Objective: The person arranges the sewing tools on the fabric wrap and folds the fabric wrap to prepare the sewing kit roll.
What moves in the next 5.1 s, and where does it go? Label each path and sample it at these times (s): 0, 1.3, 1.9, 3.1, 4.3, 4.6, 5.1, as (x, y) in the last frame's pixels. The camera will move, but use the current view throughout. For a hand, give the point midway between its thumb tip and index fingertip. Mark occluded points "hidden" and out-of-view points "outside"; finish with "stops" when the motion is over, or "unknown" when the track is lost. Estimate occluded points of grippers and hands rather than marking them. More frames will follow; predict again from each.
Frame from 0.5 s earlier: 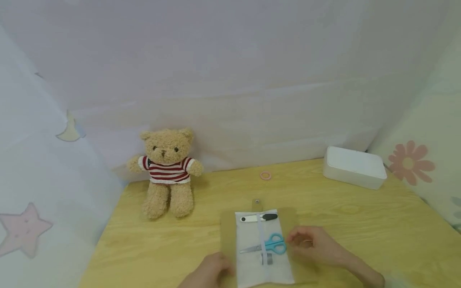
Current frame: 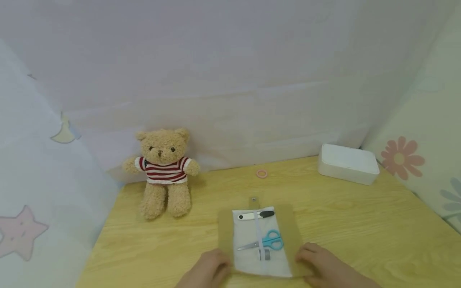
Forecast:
black and white thread snips: (256, 215) (256, 215) (256, 215) (256, 215) (256, 215) (259, 226) hidden
left hand: (226, 268) (222, 237) (221, 240) (231, 246) (230, 249) (230, 249) (228, 238)
right hand: (293, 271) (291, 233) (288, 230) (285, 235) (285, 240) (286, 241) (287, 235)

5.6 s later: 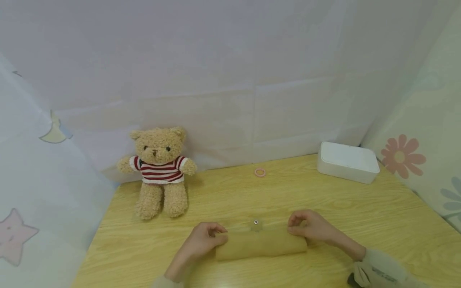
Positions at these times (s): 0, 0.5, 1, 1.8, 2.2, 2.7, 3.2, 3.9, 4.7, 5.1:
left hand: (222, 236) (222, 237) (238, 237) (246, 229) (248, 228) (249, 230) (251, 233) (252, 237) stops
right hand: (283, 229) (281, 232) (264, 233) (255, 226) (254, 226) (254, 229) (255, 232) (254, 236) stops

